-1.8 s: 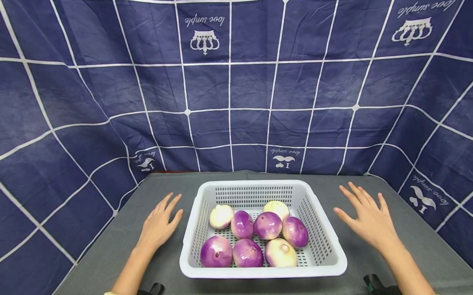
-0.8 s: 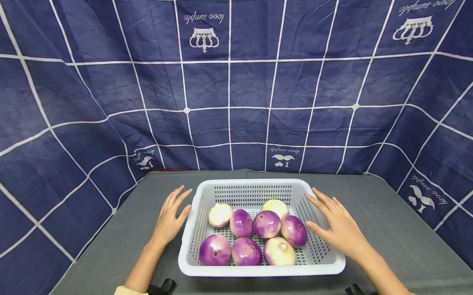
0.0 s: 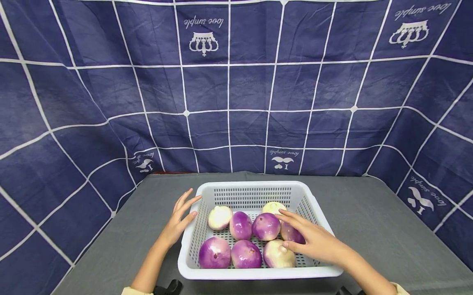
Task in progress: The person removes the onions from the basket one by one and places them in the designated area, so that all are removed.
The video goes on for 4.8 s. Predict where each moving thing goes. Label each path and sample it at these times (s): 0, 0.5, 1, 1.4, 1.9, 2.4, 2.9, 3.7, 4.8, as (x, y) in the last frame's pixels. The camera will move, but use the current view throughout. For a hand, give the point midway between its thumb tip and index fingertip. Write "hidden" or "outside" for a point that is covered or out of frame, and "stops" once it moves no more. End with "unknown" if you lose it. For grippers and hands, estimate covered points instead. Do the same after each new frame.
pale white onion with purple tinge: (279, 255) (279, 255) (279, 255) (278, 255) (278, 253) (279, 254) (278, 245) (283, 236) (318, 203)
left hand: (194, 208) (198, 211) (199, 213) (199, 216) stops
right hand: (278, 234) (274, 242) (274, 249) (272, 254) (272, 261) (273, 259) (275, 248) (283, 238) (319, 206)

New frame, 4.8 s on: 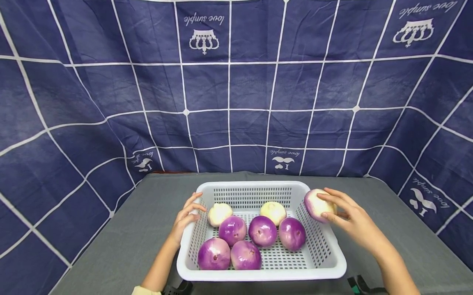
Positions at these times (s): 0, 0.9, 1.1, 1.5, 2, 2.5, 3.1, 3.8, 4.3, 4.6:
pale white onion with purple tinge: (320, 205) (335, 203) (334, 207) (332, 208) (331, 212) stops
right hand: (321, 208) (335, 203) (333, 206) (331, 209) (329, 213) (329, 211) (331, 208) (334, 202) (331, 199) (326, 199)

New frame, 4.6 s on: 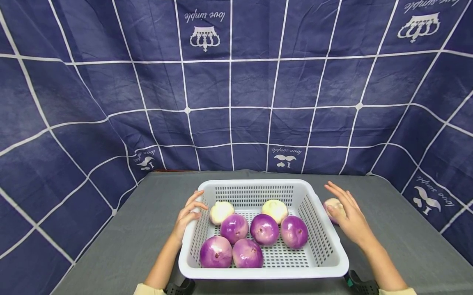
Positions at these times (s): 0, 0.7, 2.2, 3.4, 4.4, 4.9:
dark purple onion: (294, 232) (294, 232) (294, 232) (294, 233) (295, 217) (308, 209)
right hand: (328, 198) (309, 208) (284, 227) (283, 235) (286, 222) (303, 212)

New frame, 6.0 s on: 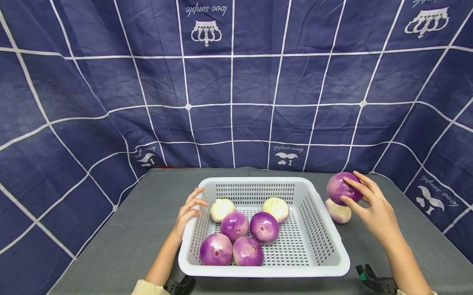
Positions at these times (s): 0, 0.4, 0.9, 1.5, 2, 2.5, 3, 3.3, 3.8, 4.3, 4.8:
dark purple onion: (344, 188) (357, 191) (366, 200) (364, 207) stops
right hand: (345, 192) (356, 192) (367, 197) (367, 206) (366, 205) (370, 198) (362, 189) (355, 187) (340, 187) (318, 197) (301, 209)

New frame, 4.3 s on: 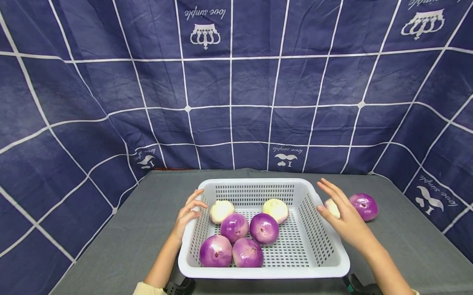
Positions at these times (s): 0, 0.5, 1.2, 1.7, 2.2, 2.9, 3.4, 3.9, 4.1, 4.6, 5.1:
right hand: (317, 197) (301, 210) (279, 227) (263, 238) (249, 246) (232, 250) (233, 253) (234, 256) (234, 257) (234, 254) (237, 250)

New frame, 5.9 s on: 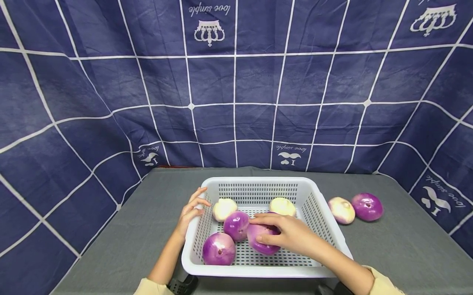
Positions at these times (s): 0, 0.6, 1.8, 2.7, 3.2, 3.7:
pinkish purple onion: (264, 237) (276, 234) (330, 215) (376, 199) (397, 208) (400, 215)
right hand: (250, 234) (264, 231) (321, 209) (373, 190) (401, 201) (410, 212)

